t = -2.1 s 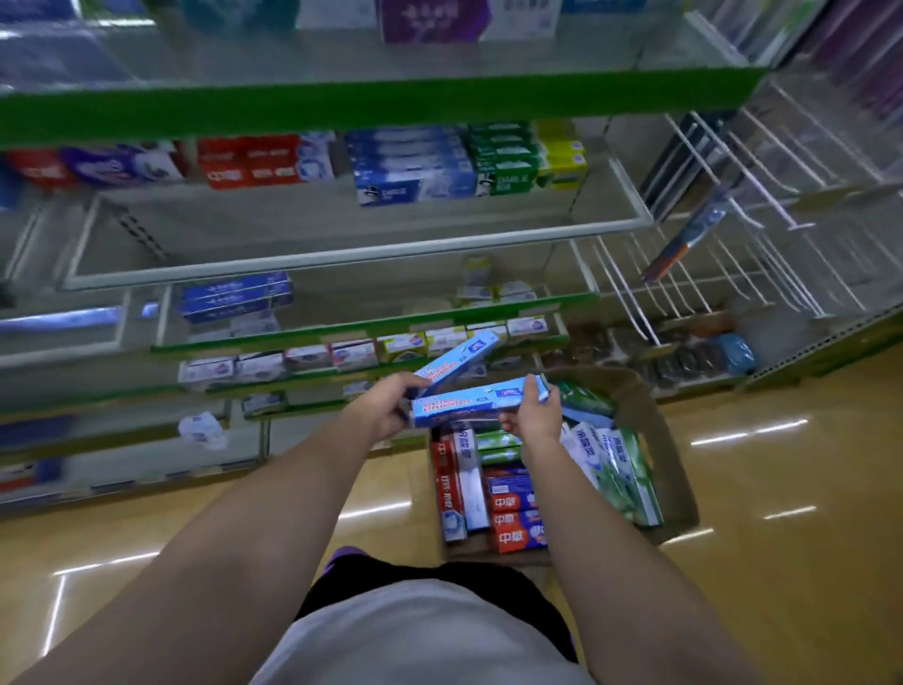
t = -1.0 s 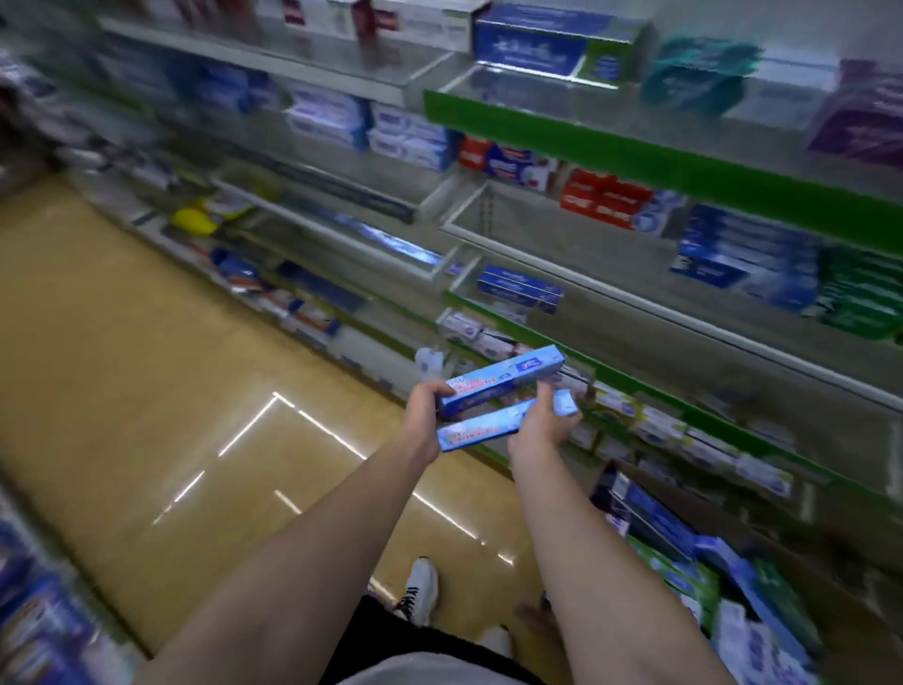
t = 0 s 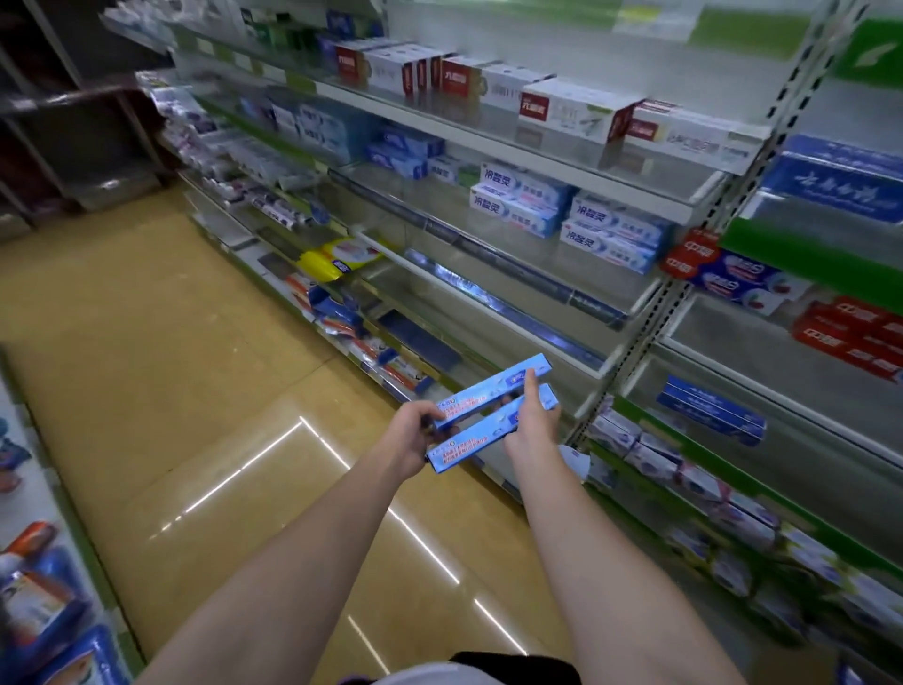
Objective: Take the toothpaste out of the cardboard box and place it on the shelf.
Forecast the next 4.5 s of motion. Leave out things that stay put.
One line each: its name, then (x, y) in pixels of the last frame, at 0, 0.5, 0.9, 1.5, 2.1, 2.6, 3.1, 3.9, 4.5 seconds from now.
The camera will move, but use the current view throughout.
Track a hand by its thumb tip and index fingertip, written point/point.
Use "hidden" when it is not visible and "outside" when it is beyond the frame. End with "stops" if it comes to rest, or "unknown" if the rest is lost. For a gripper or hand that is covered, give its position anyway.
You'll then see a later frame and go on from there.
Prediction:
light blue Crest toothpaste box: (490, 391) (420, 318) (379, 252) (347, 179) (343, 157) (366, 159) (379, 164) (387, 169) (380, 163)
light blue Crest toothpaste box: (491, 429) (433, 352) (408, 283) (376, 223) (362, 189) (382, 177) (389, 180) (392, 182) (395, 183)
left hand: (445, 423)/(448, 416) (382, 339)/(388, 338) (353, 267)/(358, 271) (324, 169)/(330, 182) (324, 155)/(326, 151) (347, 155)/(347, 148) (355, 138)/(355, 159) (359, 169)/(370, 155) (369, 157)/(372, 164)
right hand: (526, 370)/(531, 389) (459, 299)/(456, 318) (436, 241)/(427, 264) (410, 193)/(404, 217) (394, 174)/(391, 189) (413, 166)/(411, 181) (419, 170)/(417, 181) (423, 168)/(425, 183) (426, 171)/(428, 189)

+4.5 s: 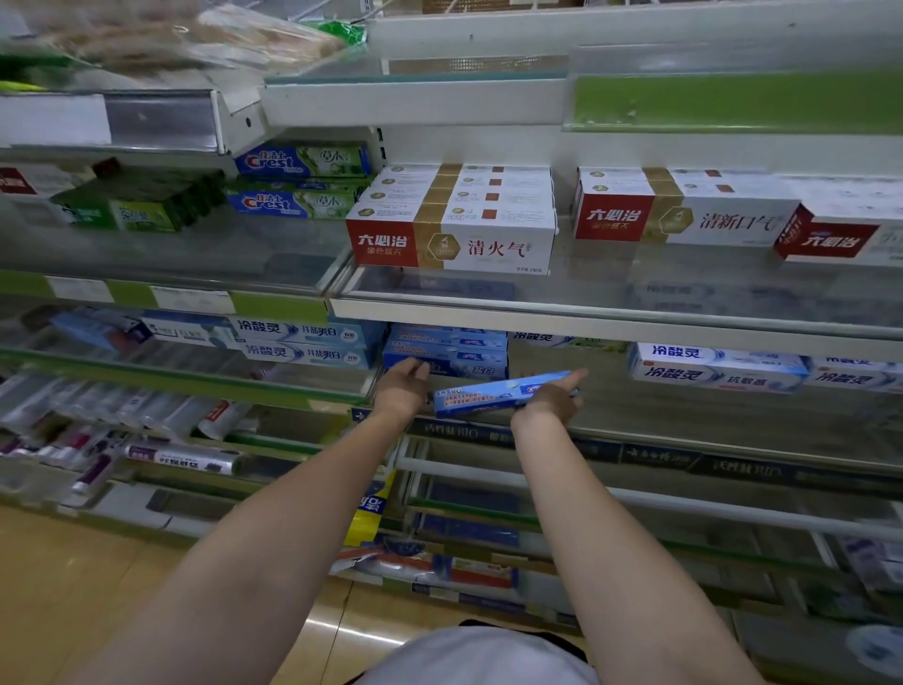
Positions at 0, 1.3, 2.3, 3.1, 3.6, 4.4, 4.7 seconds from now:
light blue Crest toothpaste box: (504, 393) (453, 377) (453, 379) (450, 376) (449, 377) (442, 378) (436, 381)
left hand: (430, 366)/(427, 369) (402, 365)/(399, 364) (397, 366)/(395, 365) (446, 365)/(381, 358) (445, 372)/(383, 361) (417, 382)/(397, 372) (463, 396)/(463, 402)
right hand: (579, 367)/(563, 380) (519, 372)/(525, 374) (519, 372)/(526, 377) (472, 382)/(500, 372) (478, 380)/(505, 373) (507, 392)/(502, 380) (508, 415)/(510, 407)

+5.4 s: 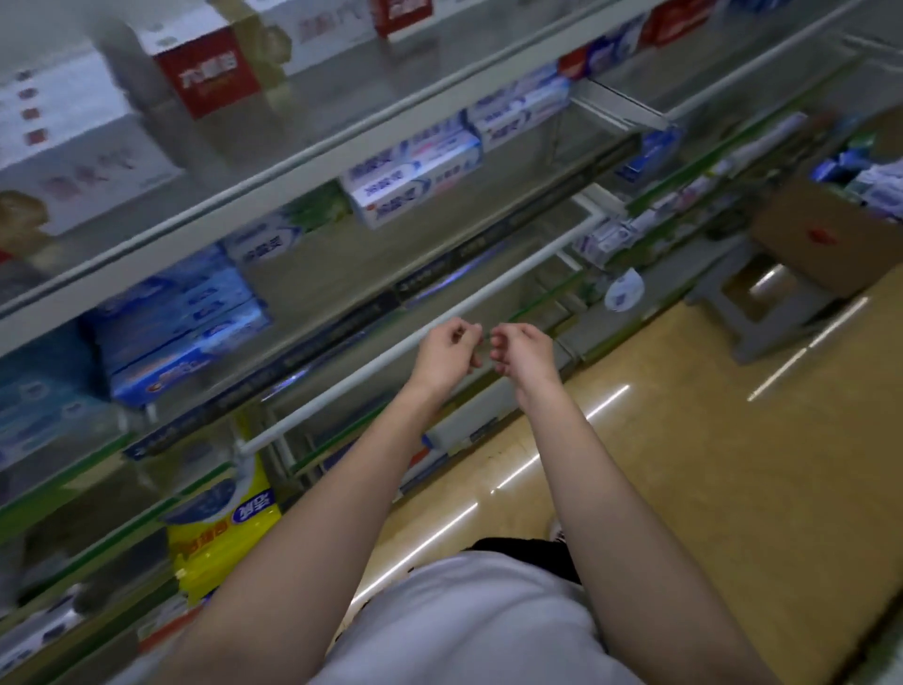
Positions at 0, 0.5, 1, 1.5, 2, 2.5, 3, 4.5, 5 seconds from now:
red and blue Zhonghua toothpaste box: hidden hidden hidden (869, 218) (869, 218) (869, 218) (872, 215) (855, 158) (823, 129)
red and blue Zhonghua toothpaste box: hidden hidden hidden (885, 226) (885, 226) (885, 226) (892, 224) (869, 158) (841, 139)
left hand: (475, 326)/(482, 339) (706, 307)/(716, 311) (807, 240)/(812, 244) outside outside outside (902, 163)/outside outside outside/(886, 122)
right hand: (500, 333)/(492, 334) (735, 328)/(735, 324) (835, 268)/(842, 266) outside outside outside outside outside outside/(894, 130)

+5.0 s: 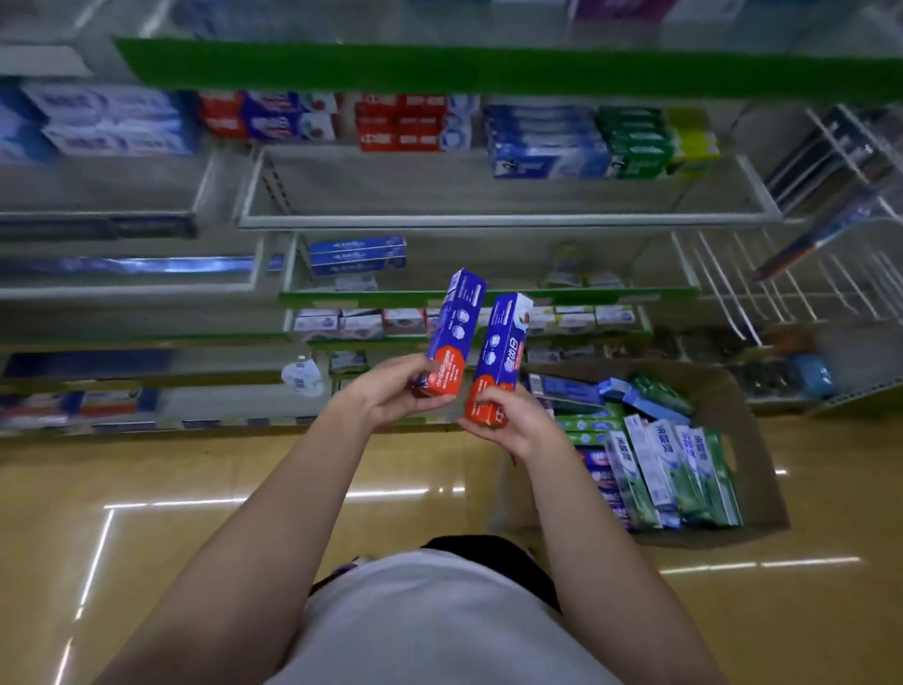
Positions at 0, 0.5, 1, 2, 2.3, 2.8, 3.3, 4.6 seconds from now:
red and blue Zhonghua toothpaste box: (454, 333) (358, 315) (315, 267) (327, 244) (325, 264) (172, 217) (98, 215) (253, 239)
red and blue Zhonghua toothpaste box: (498, 357) (414, 306) (381, 264) (383, 232) (373, 241) (236, 253) (193, 244) (341, 219)
left hand: (446, 368)/(446, 363) (330, 381)/(341, 340) (301, 292)/(300, 288) (330, 228)/(327, 259) (329, 278)/(313, 276) (155, 261)/(145, 246) (74, 259)/(70, 248) (242, 266)/(241, 274)
right hand: (472, 400)/(480, 379) (357, 351)/(379, 335) (324, 297)/(351, 287) (349, 242)/(363, 245) (329, 263)/(344, 259) (168, 286)/(182, 282) (105, 278)/(139, 278) (280, 244)/(313, 246)

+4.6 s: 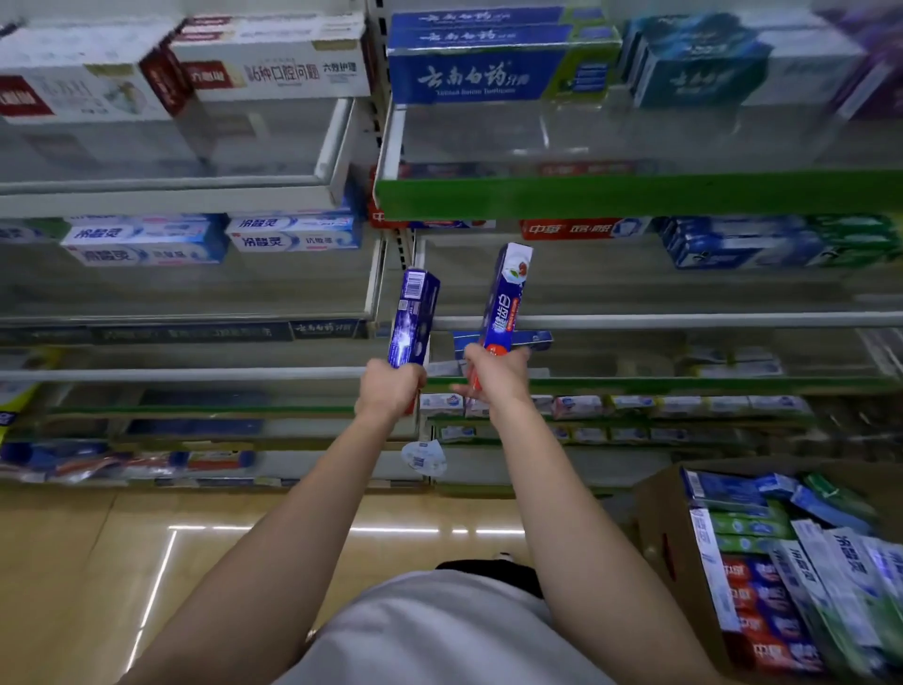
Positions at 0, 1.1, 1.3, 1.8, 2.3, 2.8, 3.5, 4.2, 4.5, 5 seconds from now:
red and blue Zhonghua toothpaste box: (412, 332) (457, 285) (449, 287) (439, 279) (444, 278) (422, 287) (425, 286) (418, 276) (444, 275) (448, 263)
red and blue Zhonghua toothpaste box: (501, 311) (491, 296) (493, 292) (469, 284) (468, 288) (453, 295) (454, 307) (450, 285) (466, 284) (453, 288)
left hand: (426, 377)/(416, 379) (459, 322)/(427, 313) (446, 321)/(425, 318) (428, 327)/(413, 303) (441, 313)/(422, 314) (422, 317)/(402, 303) (414, 313)/(407, 304) (433, 276)/(417, 286) (444, 312)/(435, 279) (409, 299)/(394, 269)
right hand: (465, 351)/(491, 350) (496, 316)/(496, 328) (490, 305)/(501, 320) (450, 294)/(470, 309) (445, 298)/(455, 307) (418, 311)/(441, 324) (444, 315)/(454, 336) (445, 291)/(452, 298) (473, 296)/(468, 305) (492, 275)/(522, 265)

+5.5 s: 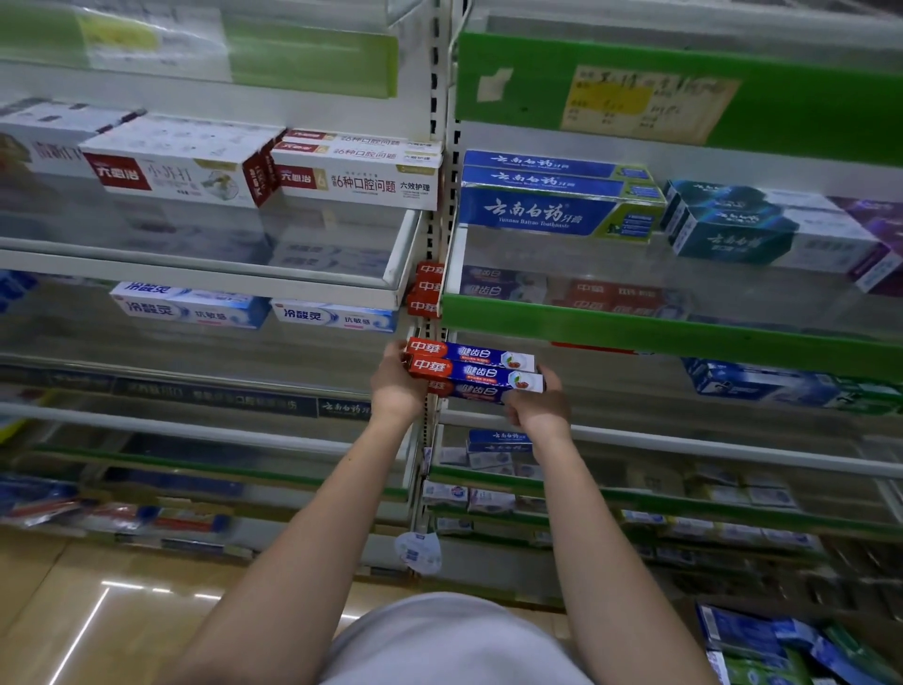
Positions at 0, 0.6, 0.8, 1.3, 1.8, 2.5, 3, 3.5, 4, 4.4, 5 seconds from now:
red and blue Zhonghua toothpaste box: (470, 354) (474, 346) (469, 336) (466, 324) (471, 324) (469, 326) (469, 326) hidden hidden hidden hidden
red and blue Zhonghua toothpaste box: (476, 379) (474, 367) (473, 355) (470, 341) (470, 341) (468, 342) (468, 342) hidden hidden hidden hidden
left hand: (428, 373)/(419, 351) (442, 366)/(446, 380) (440, 365)/(446, 371) (444, 356)/(449, 343) (442, 369)/(445, 338) (489, 427)/(495, 435) (635, 525)/(636, 537) (793, 672)/outside outside outside outside
right hand: (508, 395)/(522, 371) (490, 383)/(495, 389) (488, 380)/(490, 376) (487, 370)/(495, 346) (486, 385)/(503, 344) (539, 445)/(538, 441) (688, 567)/(675, 581) outside outside outside outside

